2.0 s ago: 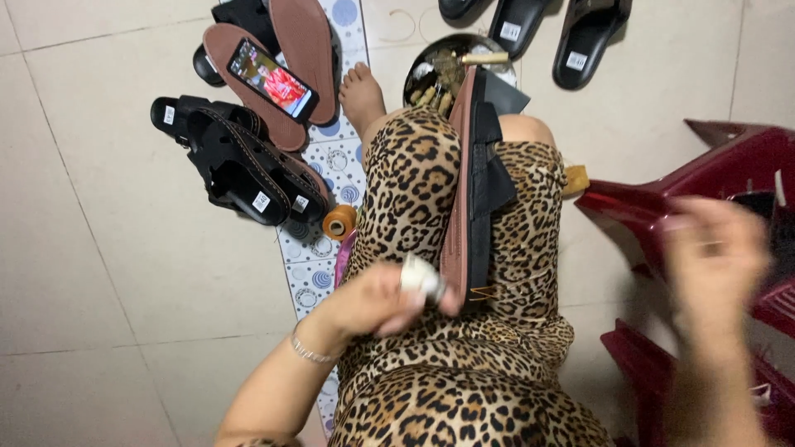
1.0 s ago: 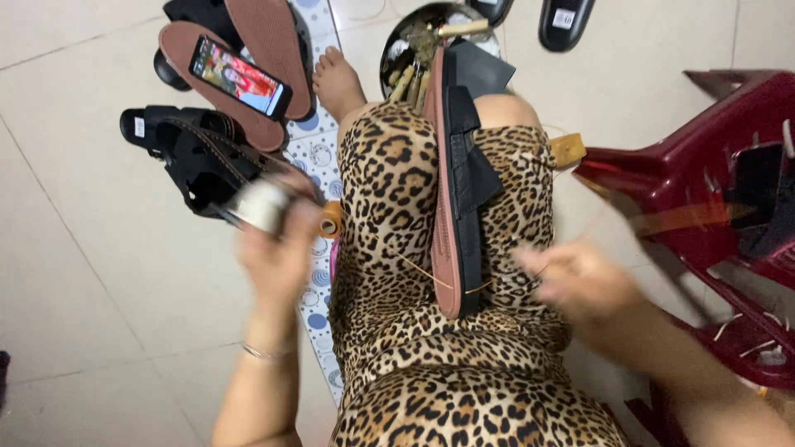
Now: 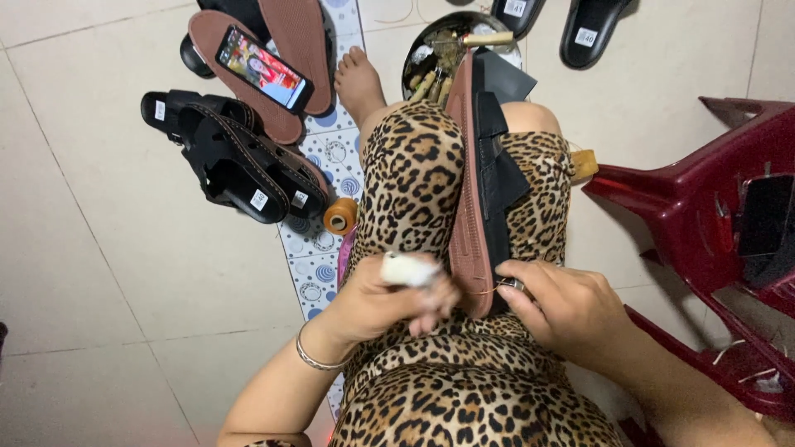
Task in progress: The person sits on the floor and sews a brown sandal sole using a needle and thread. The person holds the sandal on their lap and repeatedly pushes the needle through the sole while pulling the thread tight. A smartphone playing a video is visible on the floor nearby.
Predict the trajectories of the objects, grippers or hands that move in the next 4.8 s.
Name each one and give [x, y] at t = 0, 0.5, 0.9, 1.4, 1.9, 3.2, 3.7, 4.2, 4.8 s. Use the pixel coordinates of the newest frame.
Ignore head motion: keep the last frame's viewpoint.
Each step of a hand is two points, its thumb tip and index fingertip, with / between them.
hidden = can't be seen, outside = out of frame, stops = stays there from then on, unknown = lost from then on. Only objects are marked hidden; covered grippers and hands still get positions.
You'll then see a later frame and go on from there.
stitching awl needle: [507, 284] [508, 286] [503, 280] [539, 283] [575, 287] [540, 309] [557, 313] [575, 317] hidden
orange thread: [478, 292] [458, 283] [479, 290] [508, 299] [498, 285] [497, 351] [507, 313] [506, 304] [498, 272]
left hand: [434, 298]/[449, 283] [267, 204]/[234, 187] [444, 320]/[446, 314] [474, 295]/[471, 287] [498, 325]/[483, 338] outside outside [412, 316]/[409, 296] [445, 301]/[453, 260]
right hand: [504, 290]/[504, 270] [501, 292]/[503, 273] [500, 289]/[501, 270] [567, 303]/[545, 290] [545, 296]/[536, 299] [502, 313]/[485, 296] [749, 249]/[728, 228] [540, 323]/[520, 321] [679, 196]/[675, 187]

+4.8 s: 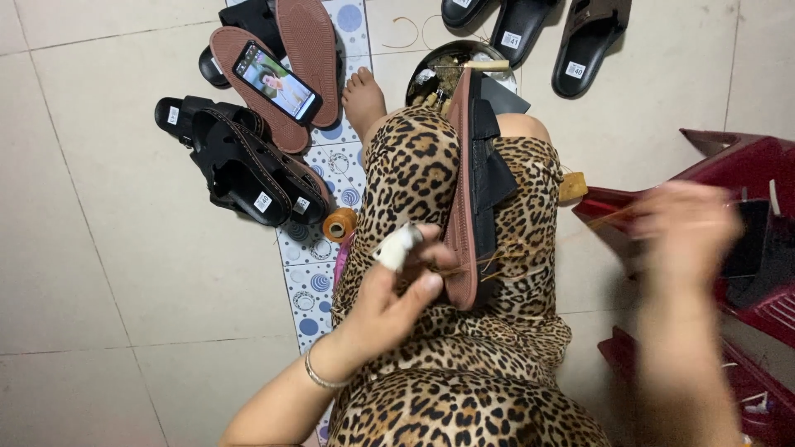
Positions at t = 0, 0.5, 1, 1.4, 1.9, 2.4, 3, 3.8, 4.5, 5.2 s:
stitching awl needle: hidden hidden hidden hidden [483, 261] [526, 264] [589, 268] hidden hidden hidden
orange thread: [489, 267] [487, 280] [481, 260] [484, 266] [456, 251] [488, 278] [497, 267] [494, 262] [482, 274] [482, 266]
left hand: [438, 280]/[447, 245] [444, 209]/[455, 206] [308, 131]/[327, 147] [449, 262]/[445, 196] [463, 273]/[446, 215] [459, 285]/[464, 274] [477, 290]/[451, 212] [477, 292]/[446, 239] [374, 133]/[383, 143] [324, 179]/[319, 167]
right hand: [659, 207]/[655, 199] [505, 314]/[497, 301] [575, 211]/[574, 232] [532, 287]/[499, 263] [486, 270]/[487, 260] [550, 294]/[526, 269] [560, 294]/[551, 280] [543, 245]/[540, 245] [507, 304]/[499, 303] [552, 265]/[533, 229]

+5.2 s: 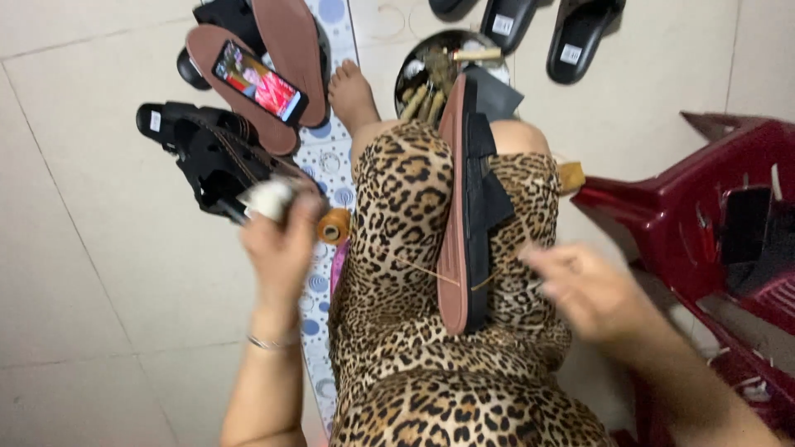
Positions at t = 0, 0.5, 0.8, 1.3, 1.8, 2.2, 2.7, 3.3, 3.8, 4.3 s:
black sandal with brown sole: [466, 205] [474, 195] [472, 201] [471, 207] [467, 202] [471, 209] [474, 209] [473, 249] [464, 248] [464, 248]
stitching awl needle: hidden [474, 281] [497, 273] [542, 275] [593, 276] [572, 279] [523, 292] hidden hidden [653, 261]
orange thread: [482, 284] [453, 272] [461, 271] [502, 283] [501, 279] [502, 276] [497, 278] [484, 319] [480, 321] [475, 322]
left hand: [314, 199]/[308, 186] [470, 298]/[455, 222] [433, 286]/[434, 274] [453, 279]/[459, 259] [480, 300]/[447, 212] [495, 304]/[450, 215] [495, 314]/[447, 221] [453, 355]/[413, 355] [403, 217]/[428, 204] [291, 213]/[286, 221]
right hand: [553, 278]/[533, 241] [513, 286]/[485, 274] [497, 284]/[489, 263] [602, 303]/[553, 281] [572, 301]/[563, 319] [539, 281]/[533, 287] [509, 289]/[506, 275] [696, 271]/[713, 249] [511, 374]/[498, 379] [624, 265]/[637, 222]

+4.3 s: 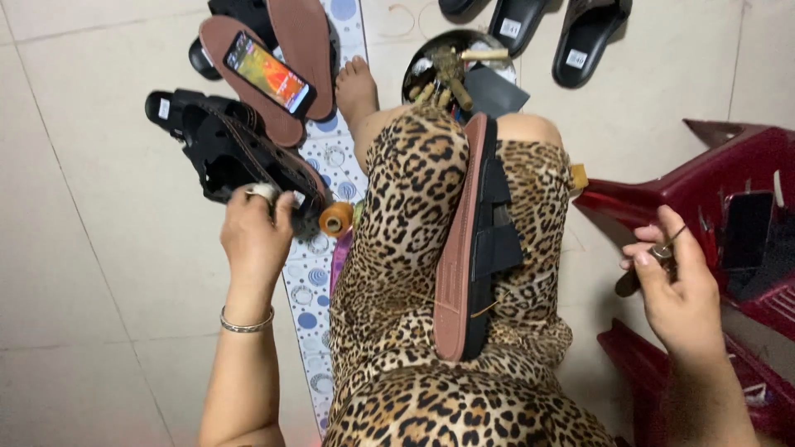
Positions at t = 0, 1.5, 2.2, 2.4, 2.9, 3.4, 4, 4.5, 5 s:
stitching awl needle: [660, 252] hidden hidden hidden hidden hidden hidden [477, 287] [492, 300]
orange thread: [482, 310] [493, 314] [485, 306] [483, 303] [488, 305] [479, 298] [471, 304] [451, 282] [462, 287]
left hand: [299, 198]/[293, 206] [449, 309]/[455, 280] [483, 321]/[456, 318] [448, 294]/[440, 286] [413, 336]/[408, 349] [362, 121]/[393, 124] [431, 272]/[431, 222] [465, 309]/[443, 240] [454, 309]/[464, 293]
right hand: [630, 256]/[644, 214] [543, 334]/[518, 301] [515, 348]/[507, 342] [510, 324]/[496, 301] [721, 240]/[730, 222] [552, 323]/[528, 341] [531, 330]/[490, 296] [483, 300]/[479, 285] [510, 317]/[495, 290]

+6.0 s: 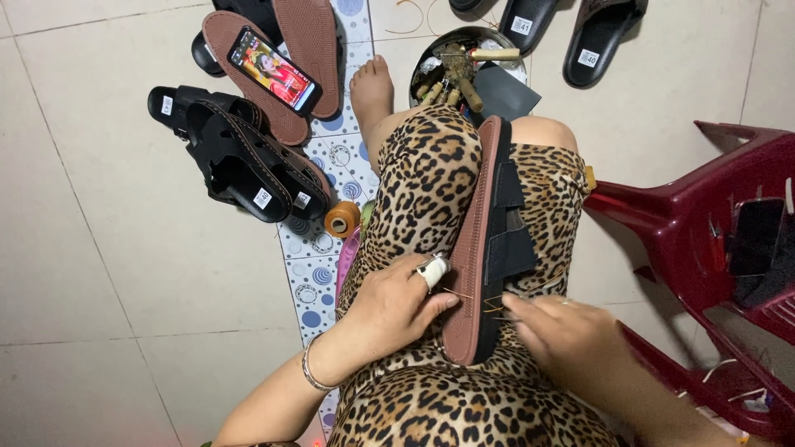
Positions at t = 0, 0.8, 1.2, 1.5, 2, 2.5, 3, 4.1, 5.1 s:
stitching awl needle: hidden hidden hidden hidden hidden [501, 295] [505, 297] [577, 307] [558, 290]
orange thread: [492, 305] [495, 310] [493, 300] [487, 294] [436, 211] [451, 282] [466, 289] [500, 297] [495, 294]
left hand: [454, 299]/[426, 284] [448, 187]/[463, 172] [333, 130]/[350, 149] [361, 206]/[350, 175] [481, 320]/[476, 233] [324, 219]/[309, 200] [434, 300]/[440, 295] [319, 234]/[323, 220] [449, 291]/[456, 277]
right hand: [522, 322]/[507, 302] [519, 339]/[509, 333] [564, 263]/[552, 295] [560, 317]/[528, 285] [510, 318]/[494, 295] [498, 305]/[492, 283] [500, 308]/[497, 282] [552, 312]/[543, 297] [534, 308]/[512, 297]

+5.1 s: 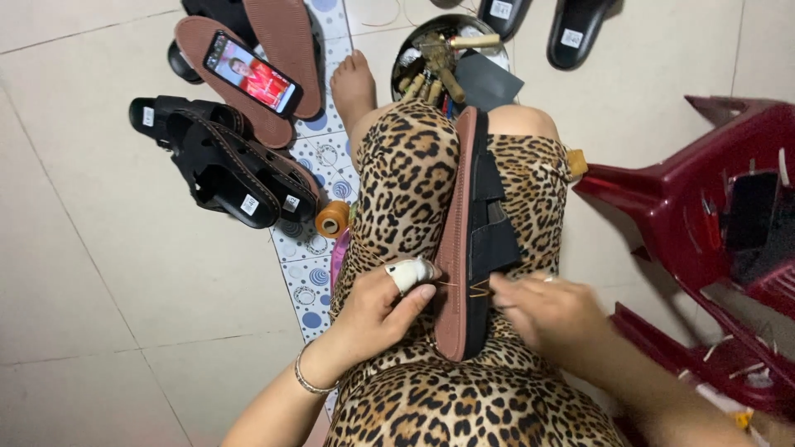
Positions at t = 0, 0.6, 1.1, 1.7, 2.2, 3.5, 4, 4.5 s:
stitching awl needle: [544, 279] [568, 292] [548, 290] [522, 289] [484, 285] hidden [533, 297] [653, 253]
orange thread: [479, 288] [477, 295] [478, 274] [473, 287] [452, 280] [490, 294] [483, 285] [480, 278]
left hand: [429, 290]/[437, 274] [429, 257]/[456, 249] [286, 110]/[317, 120] [452, 304]/[444, 211] [453, 302]/[435, 251] [455, 303]/[441, 269] [446, 294]/[432, 269] [432, 324]/[418, 329]
right hand: [521, 299]/[498, 290] [555, 276]/[551, 250] [543, 247]/[540, 300] [518, 311]/[488, 282] [482, 295]/[482, 275] [521, 329]/[527, 328] [511, 289]/[508, 288] [626, 238]/[626, 220]

